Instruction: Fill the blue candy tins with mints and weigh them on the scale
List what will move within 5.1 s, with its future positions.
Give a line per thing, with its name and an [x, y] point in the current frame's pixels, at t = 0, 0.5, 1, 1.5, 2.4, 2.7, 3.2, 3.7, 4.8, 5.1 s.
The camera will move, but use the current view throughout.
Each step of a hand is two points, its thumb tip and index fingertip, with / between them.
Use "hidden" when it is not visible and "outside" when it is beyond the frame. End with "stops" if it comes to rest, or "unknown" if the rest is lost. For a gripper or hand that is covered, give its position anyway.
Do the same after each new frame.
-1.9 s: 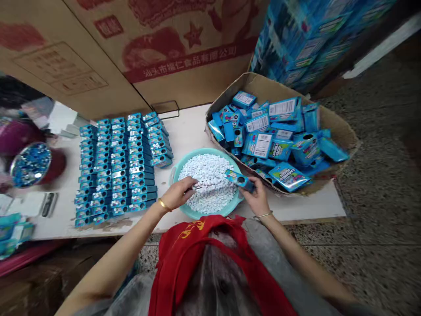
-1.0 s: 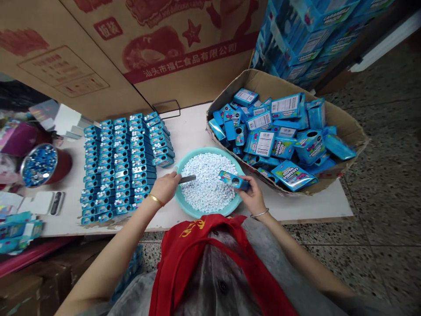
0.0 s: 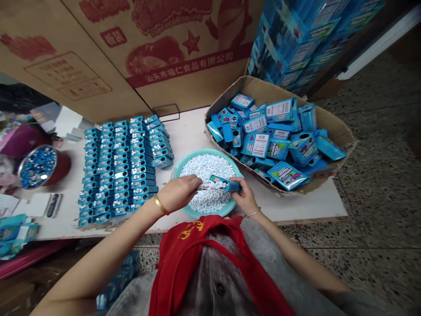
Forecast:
narrow metal scoop: [207, 186] [206, 180] [188, 169] [161, 165] [202, 183] [205, 180] [205, 183] [202, 186] [188, 179] [204, 180]
blue candy tin: [224, 183] [221, 187] [191, 173] [160, 167] stops
blue candy tin: [288, 176] [288, 176] [282, 171] [272, 183] [246, 214] [240, 201] [243, 204] [231, 188] [226, 185] [236, 185]
left hand: [196, 190]/[200, 188] [196, 190]/[200, 181] [184, 183]/[184, 174] [158, 174]/[157, 168] [202, 186]/[203, 182] [205, 185]/[206, 181] [203, 186]/[203, 182] [193, 191]/[196, 185] [181, 183]/[184, 182] [201, 186]/[205, 183]
right hand: [231, 192]/[230, 181] [226, 193]/[225, 184] [273, 173]/[282, 163] unknown

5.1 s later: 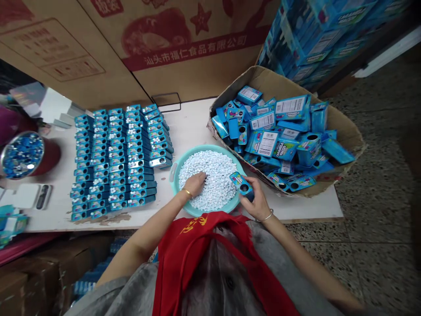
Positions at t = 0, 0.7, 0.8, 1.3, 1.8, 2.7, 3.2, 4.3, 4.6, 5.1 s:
narrow metal scoop: [205, 176] [209, 186] [211, 185] [192, 170] [209, 180] [217, 182] [206, 185] [200, 174] [203, 183] [209, 183]
blue candy tin: [241, 185] [224, 182] [223, 183] [230, 180] [244, 178] [223, 180] [235, 179] [226, 180] [238, 177] [229, 178]
left hand: [202, 183]/[206, 180] [200, 189]/[202, 186] [202, 189]/[203, 187] [184, 175]/[187, 174] [206, 183]/[208, 179] [206, 185]/[207, 188] [204, 188]/[207, 185] [189, 183]/[191, 182] [200, 188]/[202, 186] [198, 190]/[202, 185]
right hand: [240, 196]/[241, 177] [232, 192]/[225, 177] [230, 192]/[223, 177] [237, 190]/[232, 175] [245, 186]/[246, 174] [233, 189]/[225, 175] [241, 187]/[238, 174] [235, 189]/[229, 175] [242, 185]/[241, 172] [237, 188]/[232, 174]

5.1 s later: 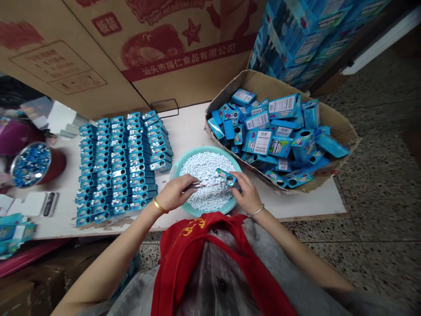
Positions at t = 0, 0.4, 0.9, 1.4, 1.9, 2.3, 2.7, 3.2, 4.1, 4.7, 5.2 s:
narrow metal scoop: [206, 183] [208, 184] [211, 180] [152, 171] [160, 174] [184, 192] [204, 180] [203, 183] [206, 179] [203, 181] [196, 179]
blue candy tin: [226, 177] [217, 180] [208, 188] [156, 181] [157, 174] stops
blue candy tin: [303, 146] [303, 146] [303, 146] [296, 145] [237, 196] [242, 185] [219, 188] [232, 179] [220, 178] [215, 180] [232, 170]
left hand: [196, 189]/[199, 185] [194, 190]/[196, 191] [200, 189]/[202, 184] [152, 184]/[149, 180] [154, 185]/[156, 178] [177, 196]/[180, 194] [203, 186]/[206, 183] [195, 187]/[198, 181] [194, 180]/[195, 181] [195, 184]/[195, 185] [190, 182]/[193, 182]
right hand: [234, 187]/[228, 174] [225, 190]/[218, 177] [216, 187]/[213, 171] [282, 152]/[308, 126] [238, 182]/[232, 176] [247, 173]/[239, 174] [221, 178]/[224, 177] [234, 186]/[237, 174] [224, 186]/[220, 174] [222, 186]/[217, 176] [235, 178]/[237, 167]

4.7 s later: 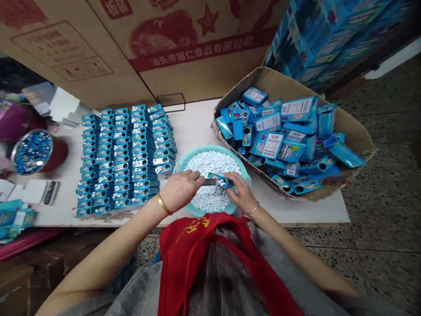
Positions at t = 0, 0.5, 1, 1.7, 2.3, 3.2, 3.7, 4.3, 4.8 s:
narrow metal scoop: [209, 182] [200, 178] [210, 181] [220, 179] [210, 185] [222, 179] [205, 176] [212, 180] [223, 181]
blue candy tin: [220, 181] [239, 172] [242, 173] [227, 178] [245, 173] [227, 178] [243, 172] [235, 176] [225, 180]
left hand: [200, 185]/[200, 185] [193, 180]/[196, 180] [202, 186]/[204, 181] [205, 182]/[205, 183] [207, 190]/[212, 186] [211, 181]/[210, 183] [203, 181]/[206, 178] [204, 185]/[205, 180] [211, 183]/[211, 186]
right hand: [227, 187]/[222, 177] [242, 180]/[244, 169] [245, 182]/[248, 171] [234, 186]/[230, 175] [246, 182]/[252, 171] [234, 185]/[230, 174] [246, 181]/[249, 170] [240, 183]/[238, 173] [230, 187]/[227, 176]

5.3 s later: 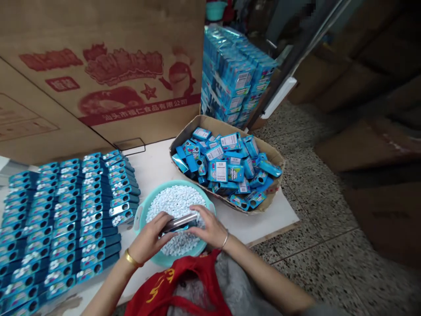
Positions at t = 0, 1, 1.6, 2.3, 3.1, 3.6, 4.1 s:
narrow metal scoop: [183, 220] [125, 224] [177, 232] [185, 223] [180, 222] [161, 213] [182, 216]
blue candy tin: [184, 227] [124, 232] stops
blue candy tin: [218, 171] [220, 197] [212, 258] [218, 223] [194, 220] [198, 214] [209, 208]
left hand: [174, 232]/[175, 224] [124, 236]/[119, 227] [178, 237]/[179, 234] [188, 227]/[188, 220] [170, 230]/[174, 223] [155, 220]/[159, 218] [179, 225]/[183, 217]
right hand: [192, 223]/[192, 208] [220, 194]/[225, 178] [209, 248]/[204, 246] [218, 230]/[219, 219] [201, 226]/[194, 215] [205, 222]/[200, 210] [211, 216]/[213, 204]

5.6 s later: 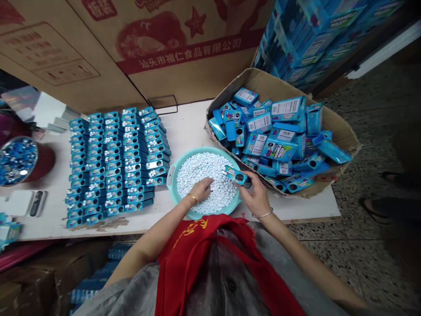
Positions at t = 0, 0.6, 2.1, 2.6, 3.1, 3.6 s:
narrow metal scoop: [212, 183] [212, 183] [211, 186] [195, 176] [208, 186] [213, 186]
blue candy tin: [236, 176] [223, 181] [221, 182] [228, 180] [237, 177] [219, 183]
left hand: [208, 189]/[213, 184] [203, 188]/[205, 185] [202, 190]/[204, 187] [188, 184]/[190, 181] [203, 192]/[204, 188] [202, 190]/[204, 191]
right hand: [239, 185]/[241, 173] [231, 189]/[226, 178] [230, 190]/[225, 178] [234, 189]/[231, 177] [238, 186]/[241, 174] [227, 191]/[221, 180]

